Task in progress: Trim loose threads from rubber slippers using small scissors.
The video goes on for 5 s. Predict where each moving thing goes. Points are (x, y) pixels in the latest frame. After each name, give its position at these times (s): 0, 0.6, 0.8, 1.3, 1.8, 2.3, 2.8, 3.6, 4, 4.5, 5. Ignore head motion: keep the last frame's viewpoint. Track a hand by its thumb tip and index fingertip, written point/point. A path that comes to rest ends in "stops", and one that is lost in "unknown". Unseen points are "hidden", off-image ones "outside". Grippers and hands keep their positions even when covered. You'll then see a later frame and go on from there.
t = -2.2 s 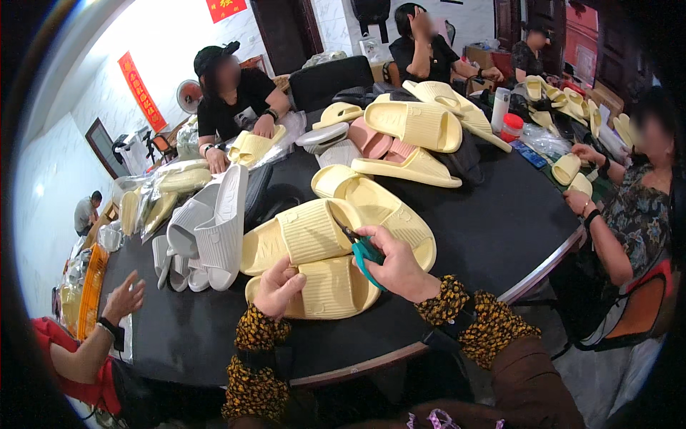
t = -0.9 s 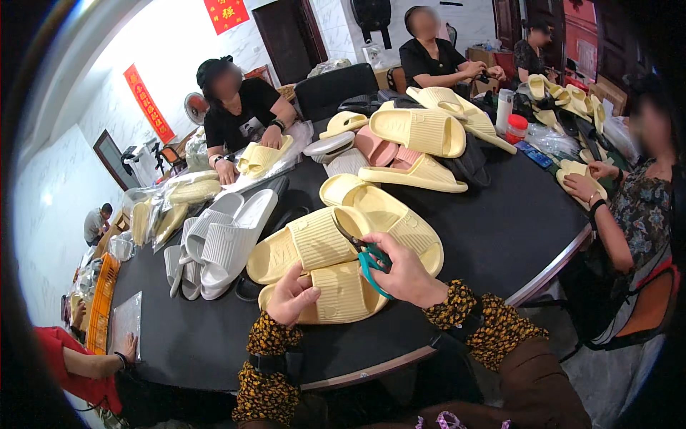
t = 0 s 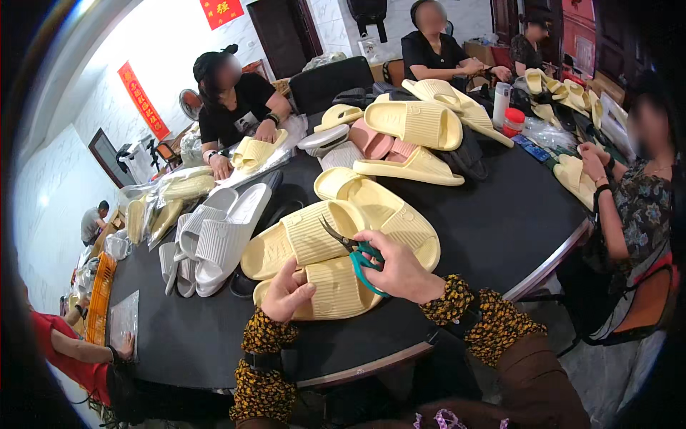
teal-handled scissors: (359, 253) (361, 250) (367, 243) (372, 242) (371, 241) (370, 240) (370, 241) (366, 238) (359, 239) (367, 230) (360, 251)
pair of yellow slippers: (313, 260) (313, 260) (312, 265) (312, 265) (312, 265) (312, 265) (312, 265) (312, 265) (307, 264) (290, 249) (274, 246)
left hand: (312, 286)/(309, 253) (308, 283)/(304, 252) (294, 277)/(290, 253) outside unknown
right hand: (358, 265)/(358, 239) (358, 263)/(359, 234) (360, 256)/(363, 229) (366, 250)/(369, 226) (361, 250)/(364, 227) (362, 250)/(364, 227) (360, 252)/(363, 228) (361, 247)/(361, 225) (354, 249)/(355, 227) (359, 239)/(363, 214) (354, 260)/(357, 234)

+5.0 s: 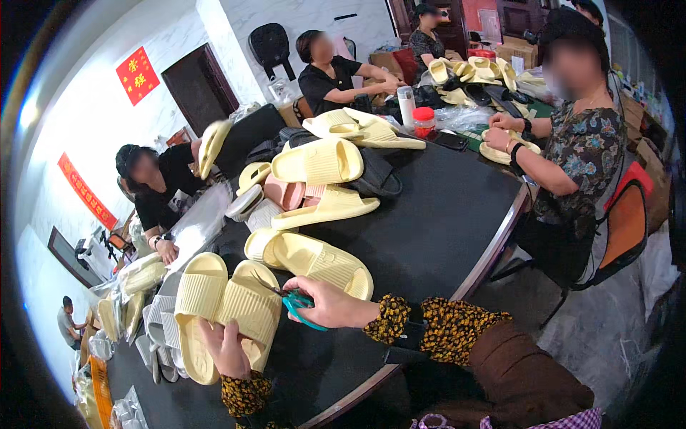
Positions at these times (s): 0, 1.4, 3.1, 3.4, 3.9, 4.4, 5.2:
teal-handled scissors: (294, 301) (299, 307) (299, 299) (297, 299) (291, 304) (290, 322) (305, 295)
pair of yellow slippers: (226, 316) (227, 314) (233, 313) (237, 313) (235, 309) (267, 270) (200, 224)
left hand: (231, 322)/(207, 301) (235, 324)/(213, 303) (258, 327)/(236, 301) (266, 329)/(246, 302) (243, 326)/(224, 304) (254, 300)/(245, 276) (174, 242)/(168, 218)
right hand: (291, 311)/(287, 288) (299, 320)/(290, 297) (297, 312)/(289, 289) (296, 311)/(287, 287) (288, 312)/(278, 289) (291, 337)/(276, 304) (300, 310)/(294, 274)

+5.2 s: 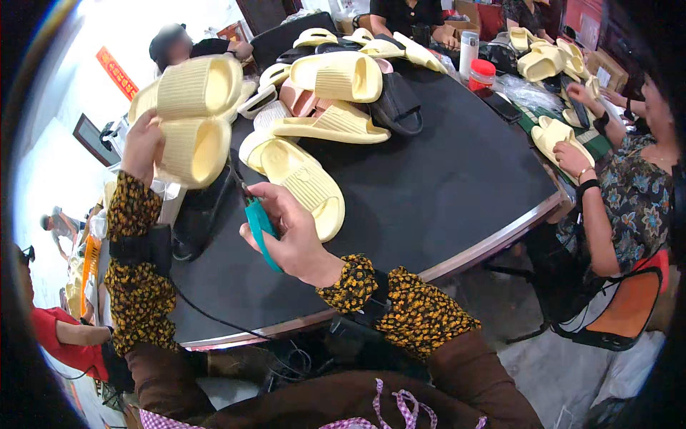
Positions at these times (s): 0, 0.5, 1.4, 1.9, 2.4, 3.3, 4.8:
teal-handled scissors: (255, 214) (298, 173) (334, 173) (311, 174) (303, 175) (305, 179) (348, 142)
pair of yellow slippers: (185, 118) (178, 185) (156, 198) stops
pair of yellow slippers: (297, 180) (297, 180) (296, 180) (258, 177) (247, 182) (238, 199) (329, 144)
left hand: (161, 132)/(164, 109) (177, 180)/(181, 159) (263, 160)/(262, 157) (231, 158)/(216, 137) (217, 176)/(207, 144) (204, 159)/(203, 144) (329, 142)/(320, 135)
right hand: (245, 229)/(251, 188) (293, 178)/(305, 155) (330, 184)/(344, 158) (305, 191)/(311, 163) (292, 202)/(296, 166) (299, 208)/(298, 169) (335, 142)/(350, 129)

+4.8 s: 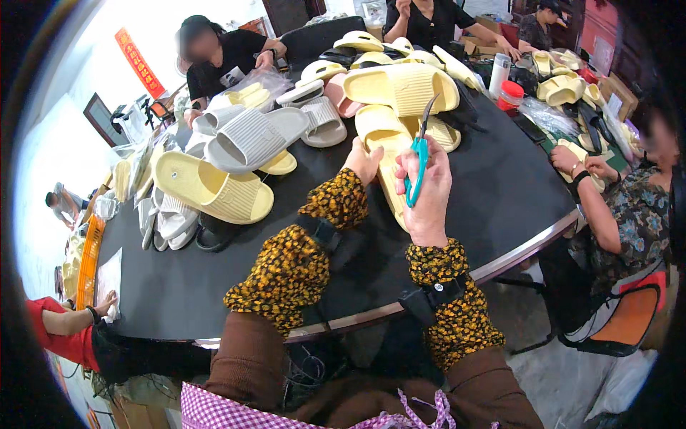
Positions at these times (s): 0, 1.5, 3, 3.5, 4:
teal-handled scissors: (418, 152) (381, 163) (355, 234) hidden hidden
pair of yellow slippers: (218, 184) (207, 213) (407, 90) (418, 129) (416, 133)
pair of yellow slippers: (388, 150) (401, 170) stops
pair of light grey slippers: (249, 136) (247, 160) (478, 40) (482, 103) (469, 80)
left hand: (380, 148)/(368, 140) (229, 213)/(228, 193) (419, 43)/(412, 45) (478, 107)/(465, 83) (499, 149)/(505, 104)
right hand: (409, 151)/(418, 140) (370, 173)/(376, 152) (335, 210)/(332, 198) (352, 208)/(353, 179) (351, 202)/(345, 178)

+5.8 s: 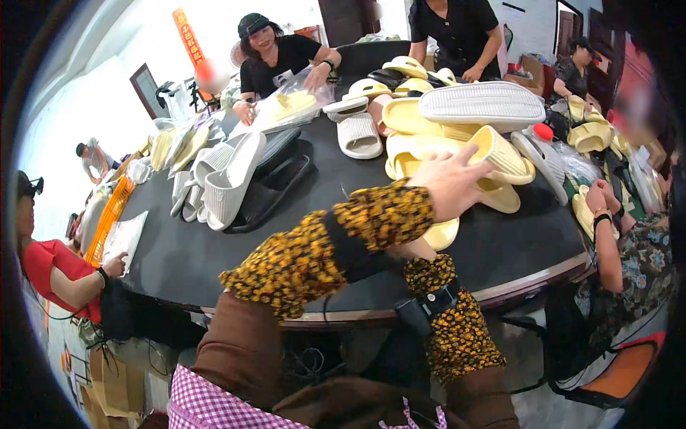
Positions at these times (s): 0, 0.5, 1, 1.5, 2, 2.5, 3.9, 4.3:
teal-handled scissors: hidden (373, 217) (321, 186) (315, 178) (341, 183) (337, 191) (344, 189) (348, 191)
pair of yellow slippers: (488, 166) (469, 161) stops
light grey ribbed slipper: (233, 180) (233, 180) (246, 183) (272, 182) (319, 200) (315, 202) (326, 210) (326, 208)
light grey ribbed slipper: (212, 164) (212, 164) (212, 164) (212, 175) (236, 177) (226, 196) stops
left hand: (473, 198)/(489, 167) (223, 193)/(219, 180) (214, 207)/(217, 207) (258, 205)/(264, 196) (297, 219)/(304, 205) (284, 206)/(292, 207) (299, 222)/(307, 223) (298, 223)/(299, 232)
right hand: (374, 223)/(373, 206) (366, 225)/(371, 212) (310, 197)/(318, 175) (304, 187)/(312, 169) (331, 191)/(340, 171) (327, 197)/(335, 179) (334, 196)/(344, 179) (340, 197)/(347, 178)

